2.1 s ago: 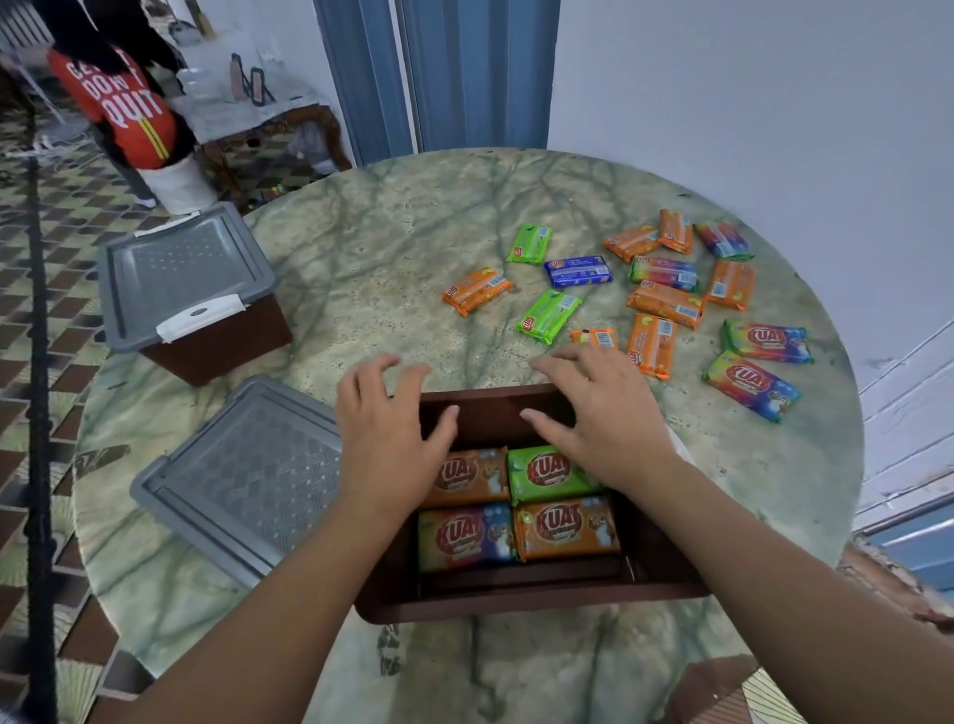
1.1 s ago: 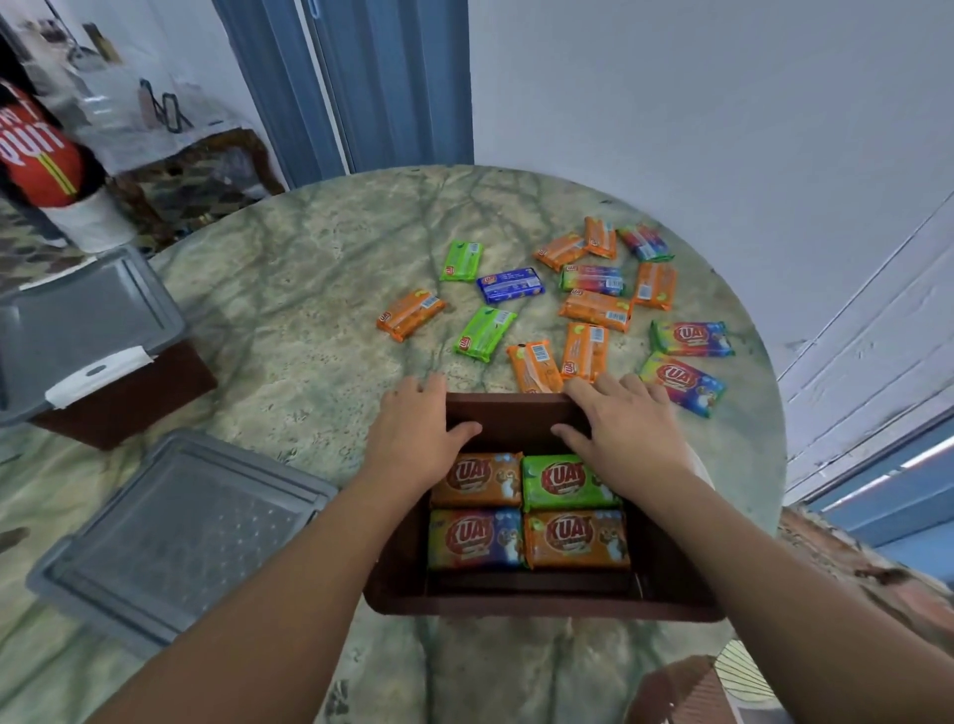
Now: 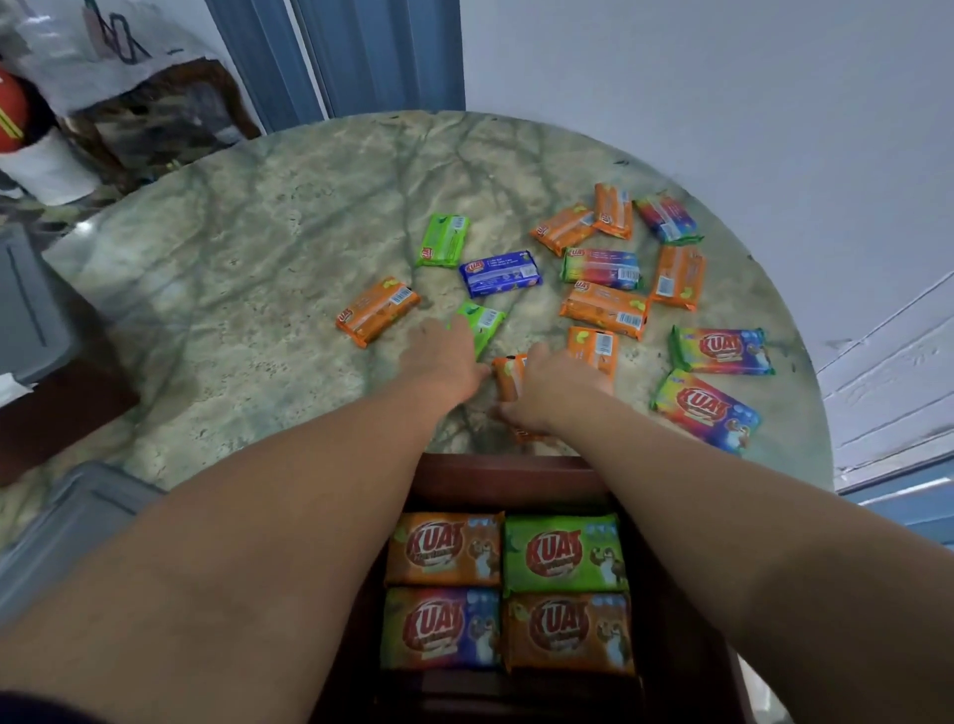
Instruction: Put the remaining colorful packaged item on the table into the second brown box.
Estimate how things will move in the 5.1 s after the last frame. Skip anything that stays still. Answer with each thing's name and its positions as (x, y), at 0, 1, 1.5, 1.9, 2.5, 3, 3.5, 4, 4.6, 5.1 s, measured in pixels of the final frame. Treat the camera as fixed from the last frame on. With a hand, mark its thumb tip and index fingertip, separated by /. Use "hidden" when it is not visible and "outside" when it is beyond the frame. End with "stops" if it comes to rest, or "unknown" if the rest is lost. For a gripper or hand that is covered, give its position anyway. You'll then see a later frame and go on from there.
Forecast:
green soap packet: (471, 328) (441, 327) (444, 561) (448, 608) (444, 584) (450, 597) (451, 592) (453, 585) stops
orange soap packet: (520, 388) (520, 340) (538, 561) (548, 581) (547, 592) (545, 587) (528, 585) (540, 604) stops
left hand: (492, 366)/(458, 329) (454, 375)/(407, 318) (437, 639)/(431, 545) (461, 680)/(455, 583) (460, 642)/(462, 552) (437, 672)/(463, 560) (438, 666)/(454, 567) (438, 666)/(458, 561) (442, 659)/(471, 565) (450, 664)/(471, 569)
right hand: (496, 406)/(538, 361) (492, 374)/(540, 327) (520, 619)/(531, 519) (536, 650)/(540, 545) (532, 656)/(539, 548) (528, 657)/(539, 551) (520, 639)/(504, 555) (527, 585)/(510, 551) (534, 675)/(526, 565) (533, 586)/(548, 522)

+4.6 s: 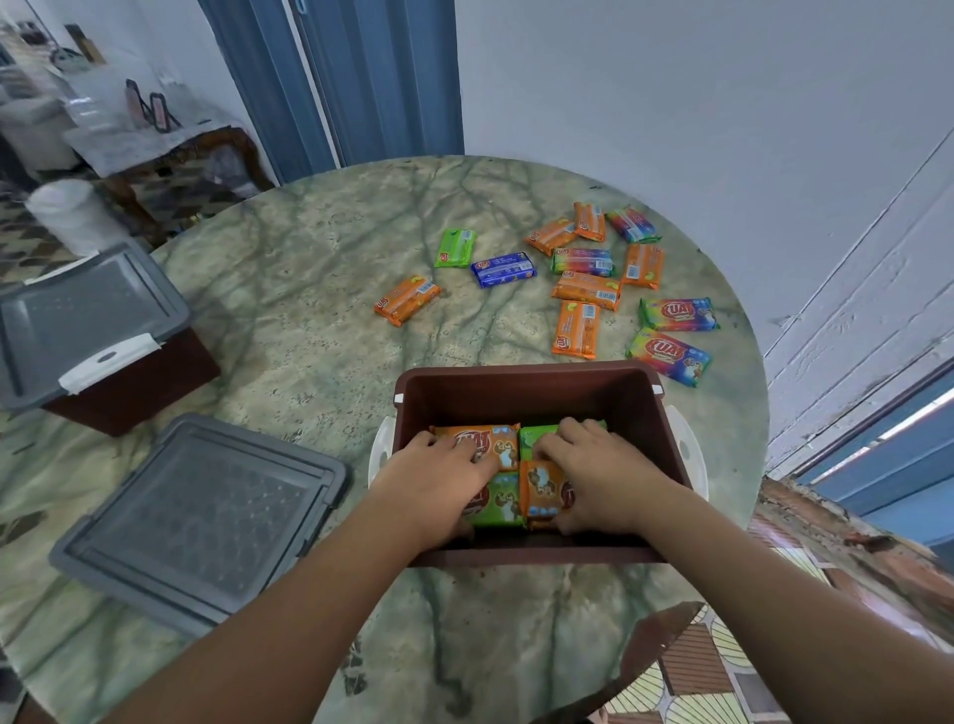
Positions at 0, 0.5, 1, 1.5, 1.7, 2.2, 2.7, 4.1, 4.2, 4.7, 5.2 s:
open brown plastic box: (535, 466) (535, 466) (535, 466) (535, 466) (535, 466) (541, 466) (534, 466) (498, 414) stops
green soap packet: (479, 500) (480, 500) (480, 501) (477, 501) (477, 501) (454, 468) stops
orange soap packet: (553, 491) (553, 480) (557, 499) (563, 500) (563, 499) (535, 430) stops
left hand: (480, 516)/(497, 450) (487, 515)/(498, 452) (486, 512)/(497, 452) (484, 513)/(497, 451) (486, 513)/(497, 449) (480, 399)/(427, 358) (469, 380)/(428, 372) (438, 336)/(421, 325) (443, 318)/(429, 317) (434, 291)/(420, 280) (429, 307)/(404, 286)
right hand: (548, 523)/(537, 452) (544, 448)/(552, 409) (570, 522)/(540, 453) (539, 532)/(551, 461) (539, 539)/(553, 478) (564, 408)/(569, 345) (568, 369)/(557, 351) (512, 307)/(515, 319) (511, 290)/(528, 323) (485, 298)/(491, 285) (507, 297)/(501, 254)

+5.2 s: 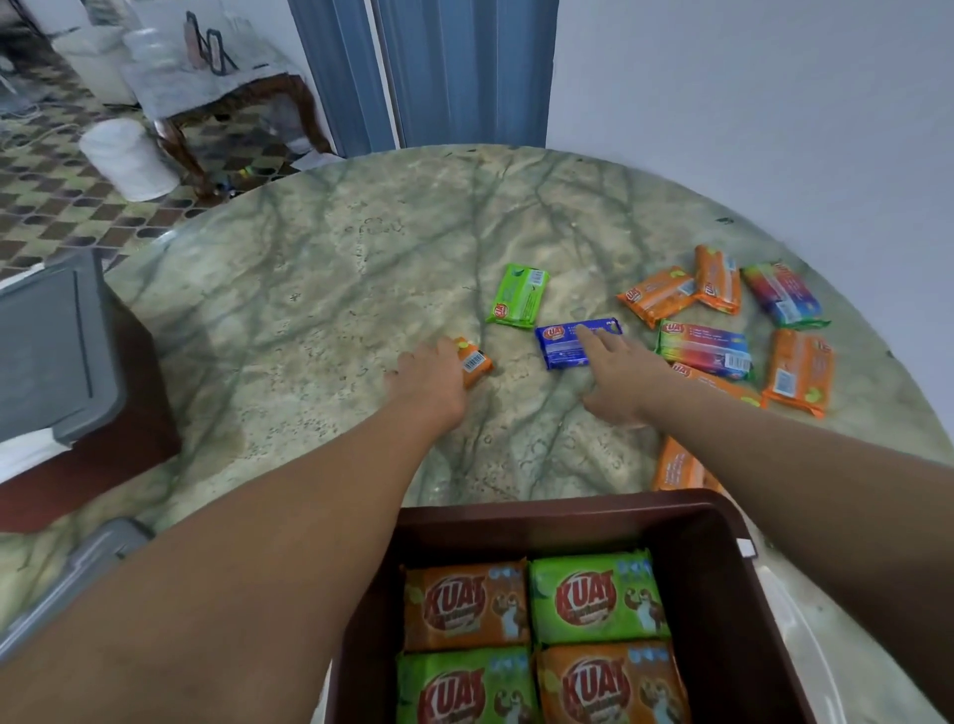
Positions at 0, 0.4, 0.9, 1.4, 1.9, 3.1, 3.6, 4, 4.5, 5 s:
orange soap packet: (459, 366) (468, 378) (480, 366) (486, 516) (482, 603) (476, 594) stops
blue soap packet: (580, 342) (567, 373) (554, 366) (592, 527) (596, 614) (591, 600) (596, 604) (594, 600) (595, 597) (598, 593)
left hand: (470, 388)/(440, 350) (484, 417)/(454, 373) (494, 403)/(457, 350) (512, 597)/(468, 478) (495, 672)/(499, 579) (485, 633)/(495, 573) (485, 633)/(500, 575) (483, 633)/(498, 572) (490, 644)/(500, 584) (588, 440)/(557, 464)
right hand: (583, 393)/(583, 323) (565, 400)/(594, 349) (533, 401)/(568, 345) (578, 599)/(592, 474) (590, 667)/(563, 549) (587, 596)/(565, 536) (597, 659)/(565, 542) (594, 641)/(544, 563) (593, 640)/(545, 556) (615, 461)/(627, 472)

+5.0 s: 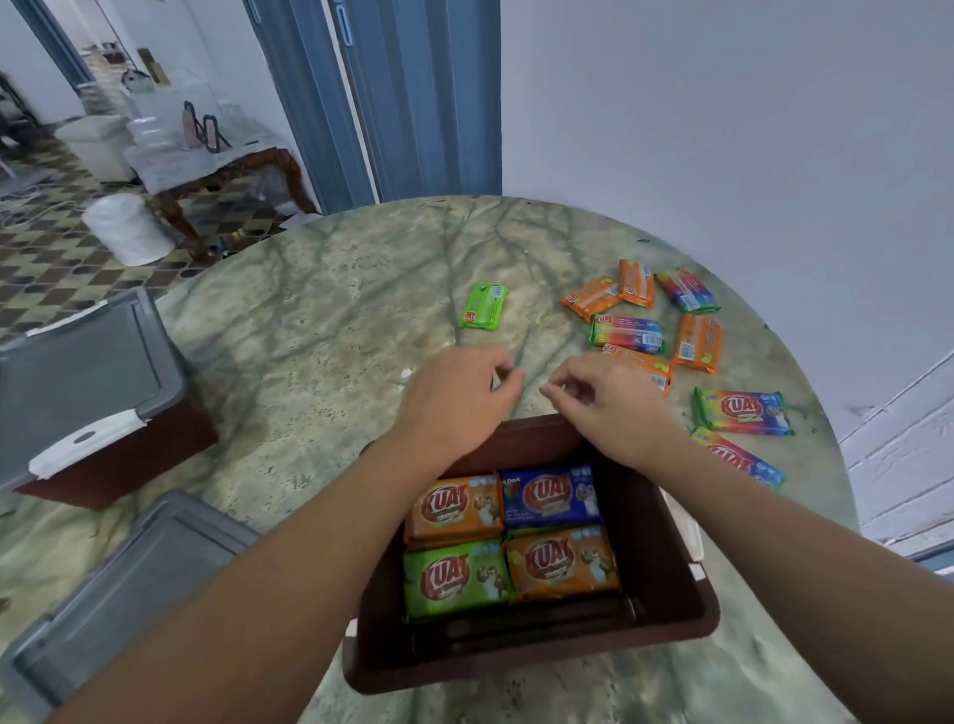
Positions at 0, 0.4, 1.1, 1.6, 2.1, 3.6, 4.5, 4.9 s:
green soap packet: (483, 306) (483, 306) (492, 294) (488, 302) (478, 333) (460, 555) (461, 569) (462, 571)
orange soap packet: (623, 409) (623, 409) (576, 349) (570, 351) (556, 328) (551, 540) (554, 546) (548, 536)
left hand: (521, 367)/(503, 388) (535, 347)/(525, 358) (521, 326)/(501, 315) (495, 335)/(495, 307) (489, 308)/(503, 323) (477, 537)/(473, 499) (465, 609)/(469, 522) (481, 613)/(469, 523)
right hand: (544, 387)/(553, 395) (648, 425)/(586, 396) (562, 378)/(563, 352) (555, 376)/(566, 352) (538, 350)/(555, 335) (548, 579)/(530, 490) (550, 592)/(538, 506) (535, 567)/(532, 509)

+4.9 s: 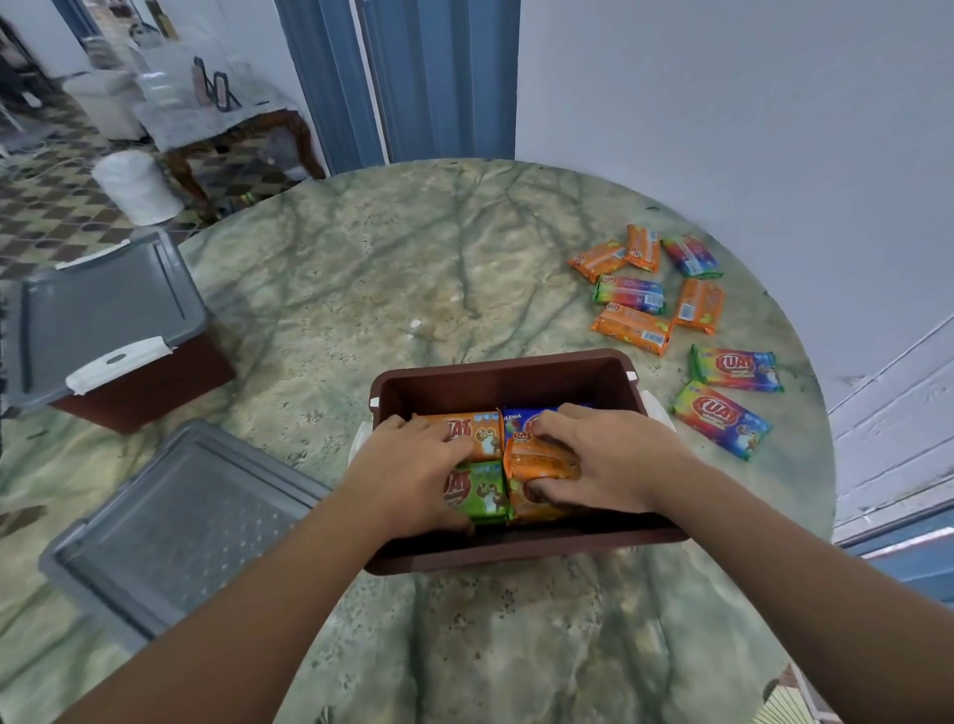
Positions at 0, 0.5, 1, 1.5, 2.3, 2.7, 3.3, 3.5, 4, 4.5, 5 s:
orange soap packet: (546, 458) (556, 472) (554, 474) (549, 484) stops
rainbow soap packet: (721, 419) (721, 419) (721, 419) (721, 419) (721, 419) (721, 419) (734, 424) (725, 428) (726, 381) (612, 322) (464, 408)
rainbow soap packet: (736, 369) (736, 369) (736, 369) (736, 369) (736, 369) (736, 369) (726, 370) (717, 373) (720, 374) (655, 318) (541, 399)
left hand: (481, 525)/(472, 451) (483, 515)/(478, 453) (473, 521)/(482, 449) (480, 520)/(482, 449) (434, 418)/(370, 373) (561, 358)/(537, 322) (724, 426)/(734, 398) (716, 444)/(743, 401) (743, 411)/(731, 346) (649, 351)/(619, 303) (495, 440)/(464, 381)
right hand: (532, 484)/(531, 438) (538, 442)/(517, 419) (558, 515)/(527, 433) (542, 513)/(515, 449) (613, 393)/(625, 372) (663, 356)/(651, 362) (765, 390)/(752, 361) (751, 390)/(729, 352) (726, 399)/(747, 358) (653, 325)/(677, 316) (535, 435)/(545, 368)

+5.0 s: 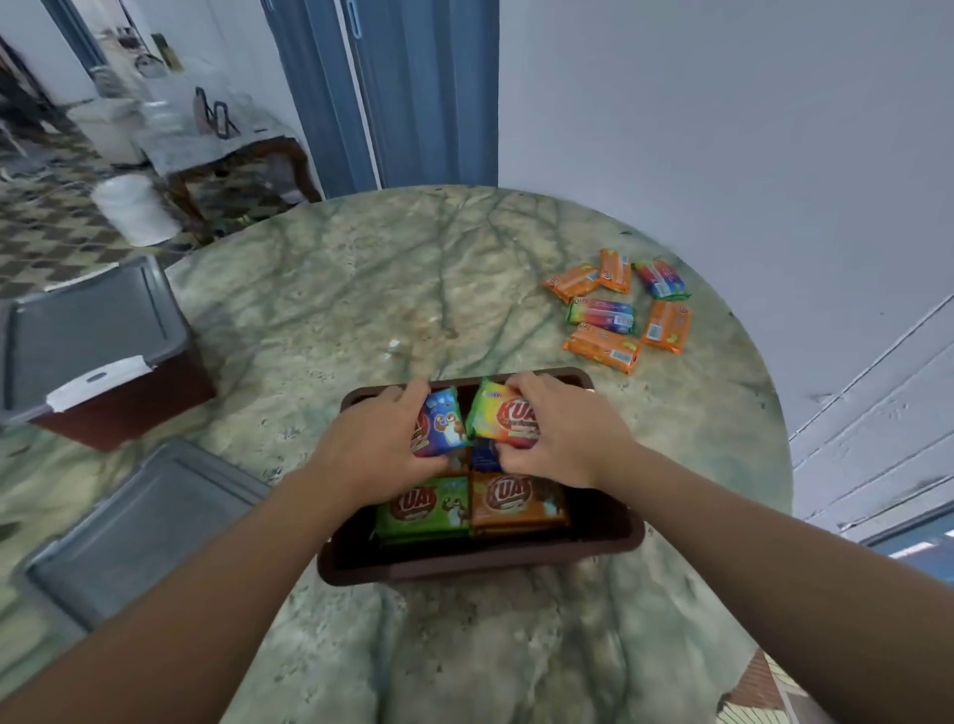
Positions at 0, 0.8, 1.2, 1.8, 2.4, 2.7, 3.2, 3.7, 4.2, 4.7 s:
open brown plastic box: (477, 478) (477, 478) (477, 478) (481, 479) (561, 452) (631, 433) (653, 426) (654, 436) stops
rainbow soap packet: (432, 424) (436, 446) (436, 448) (580, 400) stops
rainbow soap packet: (508, 415) (512, 441) (511, 442) (672, 405) stops
orange soap packet: (602, 348) (602, 348) (602, 348) (602, 348) (602, 348) (602, 348) (602, 348) (602, 348) (610, 353) (613, 303)
orange soap packet: (666, 325) (666, 325) (666, 325) (666, 325) (666, 325) (666, 325) (666, 325) (666, 325) (667, 321) (656, 303)
left hand: (458, 455)/(430, 398) (442, 466)/(452, 429) (445, 462)/(453, 426) (379, 409)/(356, 412) (441, 384)/(432, 383) (513, 363)/(500, 356) (558, 355)/(530, 329) (617, 314)/(619, 311) (601, 348)/(616, 331) (622, 335)/(603, 289)
right hand: (496, 449)/(509, 385) (495, 459)/(494, 402) (495, 461)/(493, 408) (571, 404)/(586, 399) (646, 390)/(655, 379) (718, 383)/(729, 372) (737, 360)/(756, 345) (672, 320)/(666, 314) (643, 338)/(649, 325) (634, 318)/(682, 285)

